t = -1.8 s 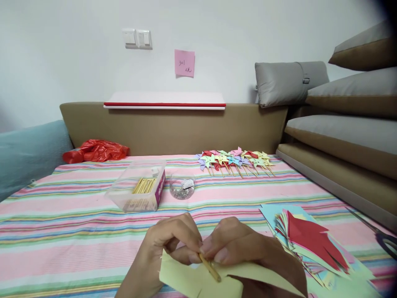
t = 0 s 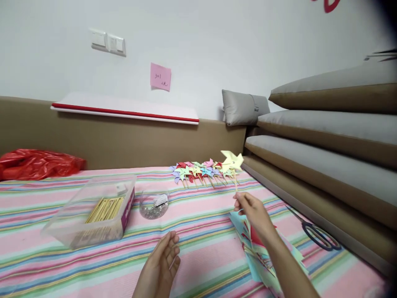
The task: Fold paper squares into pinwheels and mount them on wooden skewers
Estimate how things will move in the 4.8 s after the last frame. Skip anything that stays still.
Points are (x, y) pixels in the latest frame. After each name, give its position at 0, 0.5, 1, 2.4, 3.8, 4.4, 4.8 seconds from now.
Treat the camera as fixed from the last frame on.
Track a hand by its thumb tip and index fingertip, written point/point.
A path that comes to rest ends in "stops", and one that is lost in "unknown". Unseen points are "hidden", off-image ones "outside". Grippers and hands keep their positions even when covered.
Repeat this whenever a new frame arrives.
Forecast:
yellow paper pinwheel on a skewer: (232, 163) (228, 166) (228, 170) (233, 173) stops
red paper square folded into a pinwheel: (256, 237) (256, 237) (256, 237) (256, 237) (264, 234) stops
right hand: (236, 192)/(233, 201) (233, 178)/(234, 179) (230, 182)/(231, 181) (267, 246)/(259, 228) (271, 239)/(260, 227) (269, 234)/(261, 229) (269, 236)/(264, 227)

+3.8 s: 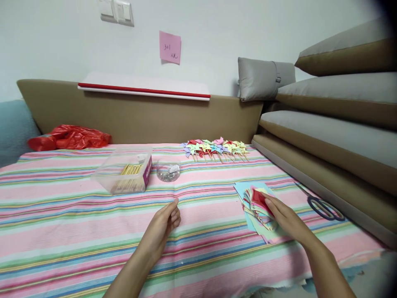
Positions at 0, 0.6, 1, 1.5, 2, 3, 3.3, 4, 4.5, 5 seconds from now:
red paper square folded into a pinwheel: (262, 199) (263, 196) (263, 198) (266, 198) (263, 190) (202, 211) (191, 210) (187, 218) (189, 216) (182, 203)
stack of colored paper squares: (261, 213) (261, 213) (261, 213) (262, 210) (266, 209) (267, 207) (270, 209) (262, 209) (266, 212) (266, 214)
left hand: (181, 200)/(172, 215) (186, 203)/(176, 218) (186, 201)/(177, 217) (185, 202)/(178, 219) (182, 203)/(176, 223) (199, 215)/(198, 222) (186, 210)/(190, 212) (180, 215)/(187, 211) (182, 212)/(189, 210) (179, 209)/(183, 199)
right hand: (266, 201)/(258, 193) (266, 198)/(259, 194) (266, 200)/(264, 193) (274, 198)/(273, 195) (282, 192)/(281, 187) (222, 201)/(222, 190) (243, 199)/(246, 183) (274, 201)/(267, 188) (280, 214)/(265, 199) (188, 224)/(183, 222)

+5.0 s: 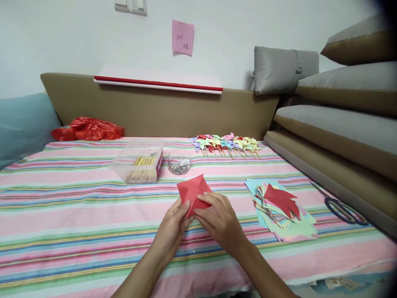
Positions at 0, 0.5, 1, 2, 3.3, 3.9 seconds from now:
red paper square folded into a pinwheel: (195, 195) (198, 191) (196, 195) (204, 198) (205, 198) (193, 194)
left hand: (192, 199)/(196, 191) (194, 198)/(197, 188) (201, 201)/(202, 195) (208, 204)/(206, 201) (205, 200)/(201, 204) (195, 193)/(191, 201)
right hand: (201, 214)/(196, 212) (209, 206)/(205, 204) (212, 204)/(209, 206) (223, 193)/(215, 196) (207, 199)/(202, 197) (210, 212)/(203, 207)

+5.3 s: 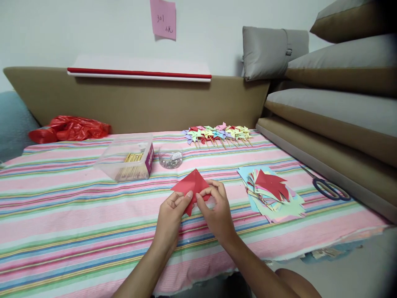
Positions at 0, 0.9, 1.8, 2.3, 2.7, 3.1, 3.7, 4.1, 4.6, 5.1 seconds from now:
red paper square folded into a pinwheel: (194, 189) (200, 194) (195, 190) (185, 186) (187, 188) (193, 190) (196, 189) (193, 189) (198, 194) (200, 197)
left hand: (195, 193)/(190, 199) (203, 200)/(195, 192) (195, 192)/(194, 195) (182, 186)/(184, 188) (187, 189)/(189, 189) (193, 191)/(194, 197) (198, 195)/(196, 202) (194, 193)/(193, 201) (198, 196)/(193, 206) (199, 200)/(197, 196)
right hand: (200, 195)/(200, 198) (201, 199)/(197, 193) (197, 192)/(192, 192) (201, 205)/(196, 201) (201, 199)/(198, 200) (201, 196)/(202, 200) (202, 195)/(202, 198) (199, 196)/(200, 199) (202, 195)/(201, 189) (200, 199)/(196, 196)

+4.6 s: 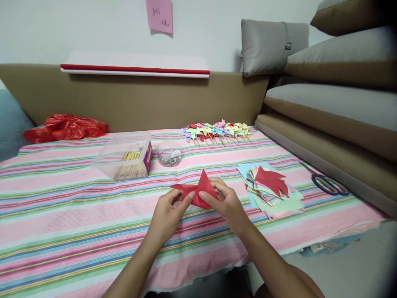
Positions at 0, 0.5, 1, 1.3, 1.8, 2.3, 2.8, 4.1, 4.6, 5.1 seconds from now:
red paper square folded into a pinwheel: (197, 191) (199, 194) (197, 188) (194, 189) (181, 186) (188, 188) (193, 191) (195, 192) (194, 191) (192, 189)
left hand: (197, 194)/(192, 204) (198, 198)/(196, 193) (197, 192)/(197, 188) (194, 190)/(194, 190) (180, 184)/(181, 192) (190, 190)/(190, 196) (194, 192)/(196, 197) (197, 194)/(192, 205) (191, 190)/(190, 201) (193, 193)/(188, 199)
right hand: (201, 193)/(200, 186) (199, 196)/(195, 194) (199, 188)/(196, 187) (197, 191)/(193, 189) (203, 198)/(196, 193) (200, 194)/(199, 197) (199, 192)/(204, 199) (199, 193)/(197, 194) (196, 193)/(194, 194) (195, 191)/(192, 191)

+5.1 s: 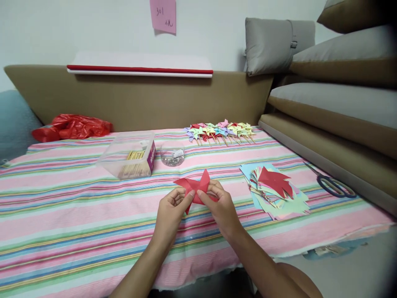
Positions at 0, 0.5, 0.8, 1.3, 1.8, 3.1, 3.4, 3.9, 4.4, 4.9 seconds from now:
red paper square folded into a pinwheel: (195, 189) (184, 187) (136, 172) (116, 166) (112, 167) (118, 166) (118, 165) (164, 174) (189, 181) (194, 180)
left hand: (196, 192)/(191, 198) (182, 191)/(179, 198) (135, 174)/(133, 181) (113, 168)/(110, 173) (109, 169)/(107, 177) (115, 168)/(112, 177) (116, 167)/(114, 178) (162, 177)/(158, 182) (190, 180)/(184, 186) (195, 182)/(190, 189)
right hand: (198, 191)/(195, 191) (190, 187)/(186, 189) (184, 160)/(182, 163) (163, 159)/(165, 156) (165, 161)/(167, 158) (165, 161)/(167, 158) (167, 154)/(168, 154) (225, 193)/(219, 189) (212, 205)/(213, 189) (224, 186)/(219, 186)

